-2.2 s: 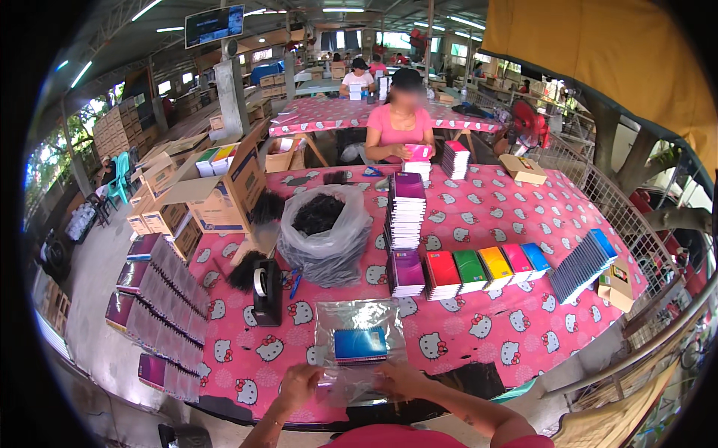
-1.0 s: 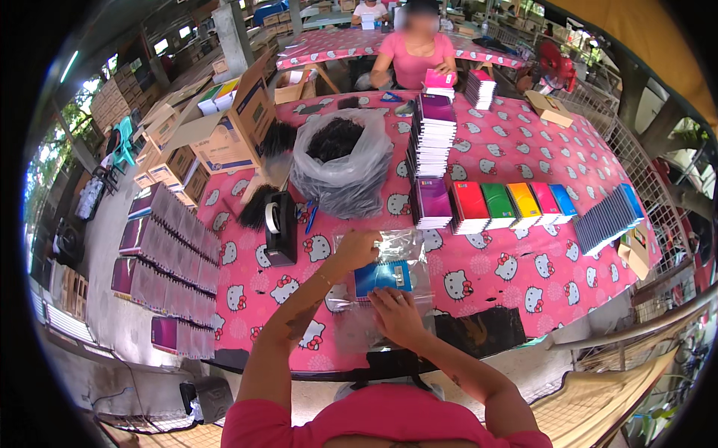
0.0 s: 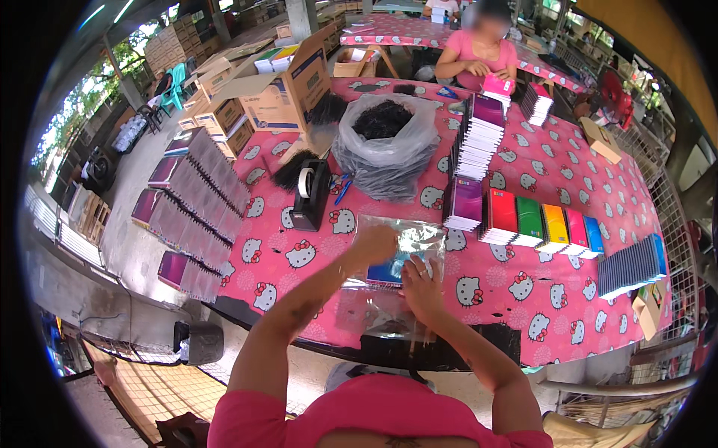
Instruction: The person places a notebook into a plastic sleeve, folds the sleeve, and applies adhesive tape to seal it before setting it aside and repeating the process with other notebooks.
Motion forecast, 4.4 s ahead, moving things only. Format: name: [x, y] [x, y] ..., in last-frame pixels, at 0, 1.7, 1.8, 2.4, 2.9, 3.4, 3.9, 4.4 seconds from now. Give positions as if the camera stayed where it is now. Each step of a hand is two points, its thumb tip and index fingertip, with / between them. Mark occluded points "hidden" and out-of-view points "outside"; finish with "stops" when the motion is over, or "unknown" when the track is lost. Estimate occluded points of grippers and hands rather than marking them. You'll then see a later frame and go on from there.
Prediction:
stack of spiral notebooks: [393, 271] [402, 265] [402, 259] [398, 270] [397, 270] [390, 255] [393, 257] [385, 261]
clear plastic sleeve: [393, 271] [408, 270] [409, 262] [400, 273] [397, 274] [395, 258] [394, 260] [381, 264]
left hand: [395, 248]/[394, 241] [411, 287]/[405, 272] [441, 317]/[449, 289] unknown
right hand: [406, 291]/[409, 271] [399, 290]/[410, 268] [400, 287]/[409, 269] [406, 245]/[414, 234] [408, 259]/[409, 257] [415, 268]/[413, 231] [392, 272]/[411, 229] [387, 245]/[389, 225]

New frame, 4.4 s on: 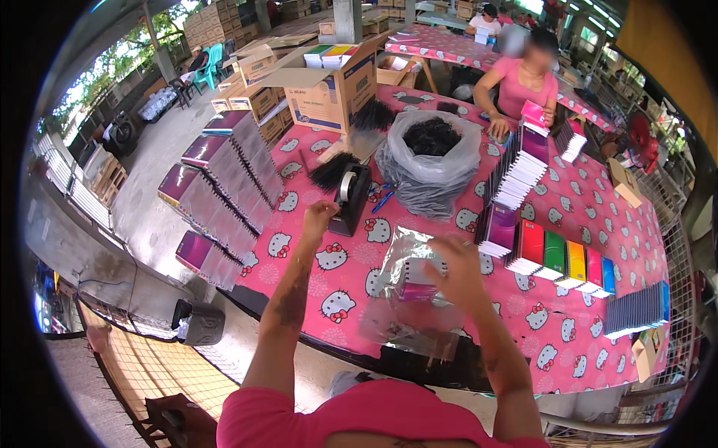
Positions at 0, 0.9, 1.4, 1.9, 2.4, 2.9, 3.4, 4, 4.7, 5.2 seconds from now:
stack of spiral notebooks: [418, 280] [418, 280] [421, 284] [424, 283] [427, 292] [426, 283] [422, 283] [418, 283] [440, 283] [436, 310]
clear plastic sleeve: [416, 281] [425, 278] [423, 284] [423, 280] [428, 289] [426, 281] [422, 281] [419, 281] [441, 281] [434, 309]
left hand: [331, 211]/[332, 211] [406, 257]/[411, 252] [431, 265]/[430, 221] [418, 267]/[420, 248] [418, 288]/[424, 267] [389, 238]/[374, 222] [324, 223]/[323, 223] [422, 263]/[418, 264] [425, 300]/[411, 277] [333, 214]/[336, 214]
right hand: [425, 263]/[429, 243] [442, 286]/[463, 255] [424, 301]/[423, 276] [431, 265]/[425, 253] [431, 284]/[433, 273] [431, 274]/[442, 253] [431, 273]/[443, 256] [429, 275]/[442, 251] [445, 299]/[438, 286] [429, 315]/[434, 293]

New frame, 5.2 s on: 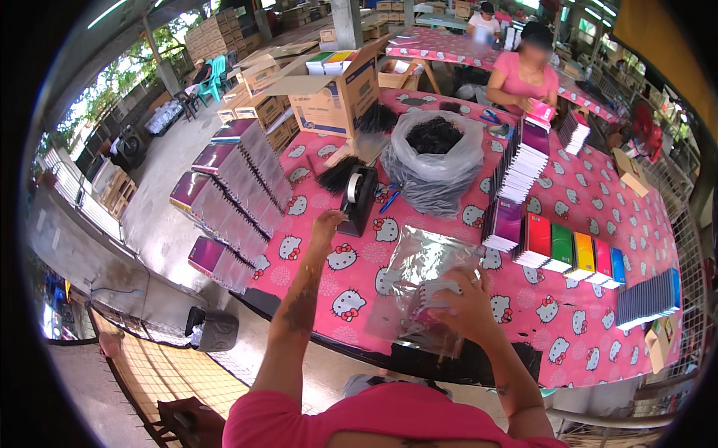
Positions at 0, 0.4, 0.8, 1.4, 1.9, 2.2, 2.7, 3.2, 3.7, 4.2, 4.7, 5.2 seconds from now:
stack of spiral notebooks: [440, 305] [432, 312] [430, 307] [433, 306] [430, 306] [432, 305] [434, 301] [437, 297] [436, 299] [431, 298] [340, 280] [201, 257]
clear plastic sleeve: [438, 304] [428, 311] [430, 304] [434, 304] [430, 303] [432, 302] [435, 298] [435, 293] [434, 295] [431, 295] [339, 277] [201, 257]
left hand: [334, 218]/[337, 218] [362, 248]/[364, 241] [416, 290]/[425, 283] [438, 286]/[448, 276] [429, 297]/[442, 273] [421, 307]/[431, 279] [432, 293]/[431, 266] [337, 213]/[335, 213] [359, 222]/[355, 225] [419, 273]/[421, 271] [327, 304]/[311, 276] [169, 265]/[172, 260]
right hand: [433, 311]/[437, 288] [424, 312]/[431, 292] [438, 292]/[442, 274] [434, 324]/[431, 298] [433, 288]/[432, 268] [438, 305]/[436, 286] [439, 294]/[447, 271] [440, 285]/[447, 271] [443, 283]/[450, 270] [440, 284]/[448, 266] [429, 294]/[418, 261] [482, 333]/[473, 320]

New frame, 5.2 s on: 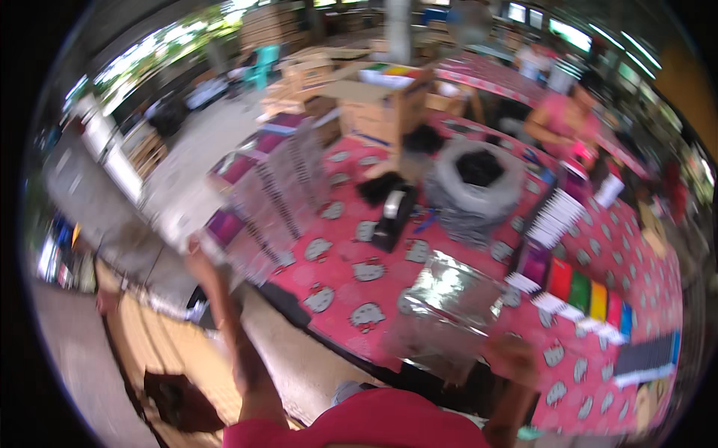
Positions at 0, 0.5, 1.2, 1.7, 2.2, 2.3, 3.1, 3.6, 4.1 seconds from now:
blue notebook: [626, 320] [626, 320] [629, 335] [569, 371] [577, 358] stops
pink notebook: [614, 310] [614, 310] [612, 304] [568, 373] hidden hidden hidden hidden hidden
yellow notebook: [598, 301] [598, 301] [598, 301] [598, 301] [574, 377] [572, 392] stops
green notebook: [580, 291] [580, 291] [580, 291] [580, 291] [588, 338] [569, 370] [558, 370] hidden hidden
red notebook: hidden hidden hidden hidden hidden hidden [607, 318] [611, 366] [611, 366]
purple notebook: [533, 262] [533, 262] [533, 262] [533, 262] [533, 262] [533, 262] [533, 262] [531, 258] [567, 274]
left hand: [192, 241]/[195, 236] [230, 287]/[230, 277] [595, 319]/[605, 308] [547, 378]/[557, 368] [562, 354]/[574, 346] [549, 380]/[560, 374] [551, 334]/[566, 322] [528, 270]/[523, 256] [554, 286]/[554, 279]
right hand: [497, 365]/[491, 351] [647, 427]/[650, 416] [615, 353]/[617, 350] [587, 342]/[593, 330] [576, 372]/[577, 365] [579, 366]/[581, 359] [570, 371]/[586, 361] [596, 332]/[611, 314] [571, 376]/[576, 371]

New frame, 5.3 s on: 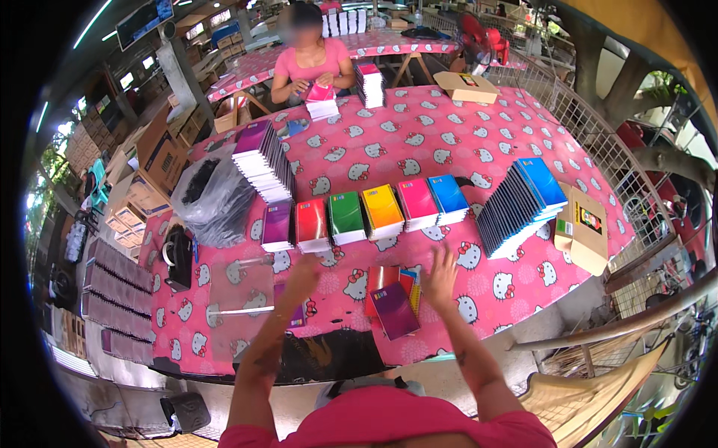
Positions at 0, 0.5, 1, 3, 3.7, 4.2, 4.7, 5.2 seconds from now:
purple notebook: [288, 305] [288, 305] [288, 305] [277, 326] hidden hidden hidden hidden
yellow notebook: [381, 206] [377, 241] [373, 296] hidden hidden hidden hidden hidden
blue notebook: [447, 194] [456, 215] [393, 302] hidden hidden hidden hidden hidden
stack of multicolored notebooks: hidden hidden hidden [268, 340] [183, 338] [189, 345] [197, 347] [195, 346]
left hand: [323, 272]/[326, 261] [368, 224]/[374, 216] [353, 247]/[351, 241] [243, 342]/[247, 324] [193, 351]/[175, 331] [204, 362]/[181, 343] [218, 365]/[186, 345] [217, 362]/[185, 345]
right hand: [427, 267]/[436, 247] [477, 226]/[476, 215] [395, 333]/[390, 320] [290, 316]/[284, 316] [185, 347]/[185, 309] [191, 363]/[183, 324] [195, 364]/[189, 331] [196, 364]/[188, 332]

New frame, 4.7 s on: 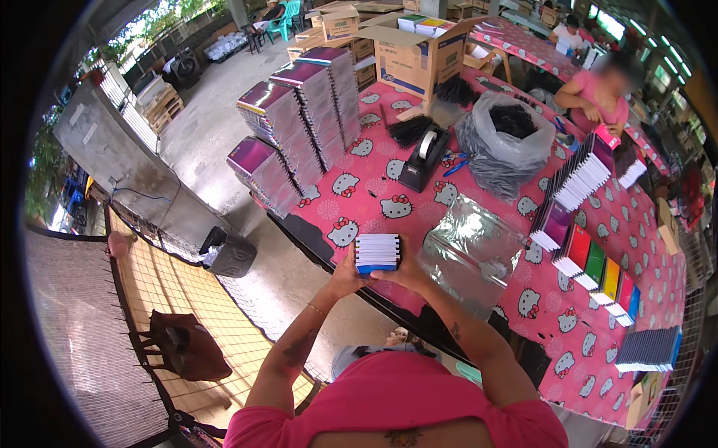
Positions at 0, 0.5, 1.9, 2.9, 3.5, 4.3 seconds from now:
green notebook: hidden hidden hidden [508, 256] [593, 310] [593, 310]
left hand: [373, 281]/[355, 237] [376, 279]/[354, 236] [363, 278]/[355, 249] [471, 279]/[497, 262] [361, 248]/[364, 241] [355, 267]/[360, 226]

